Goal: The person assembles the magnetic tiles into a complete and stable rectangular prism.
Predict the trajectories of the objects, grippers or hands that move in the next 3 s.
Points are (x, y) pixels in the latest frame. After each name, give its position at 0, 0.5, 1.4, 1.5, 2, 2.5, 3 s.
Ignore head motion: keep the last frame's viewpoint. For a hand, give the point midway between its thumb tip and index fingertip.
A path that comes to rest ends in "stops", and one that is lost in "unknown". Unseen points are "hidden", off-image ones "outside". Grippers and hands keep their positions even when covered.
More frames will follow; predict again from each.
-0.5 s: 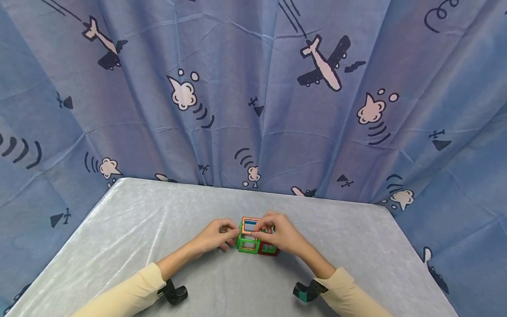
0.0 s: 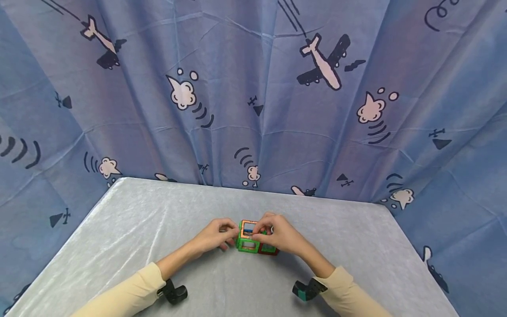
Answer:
right hand: (261, 236) (280, 223) (286, 232) stops

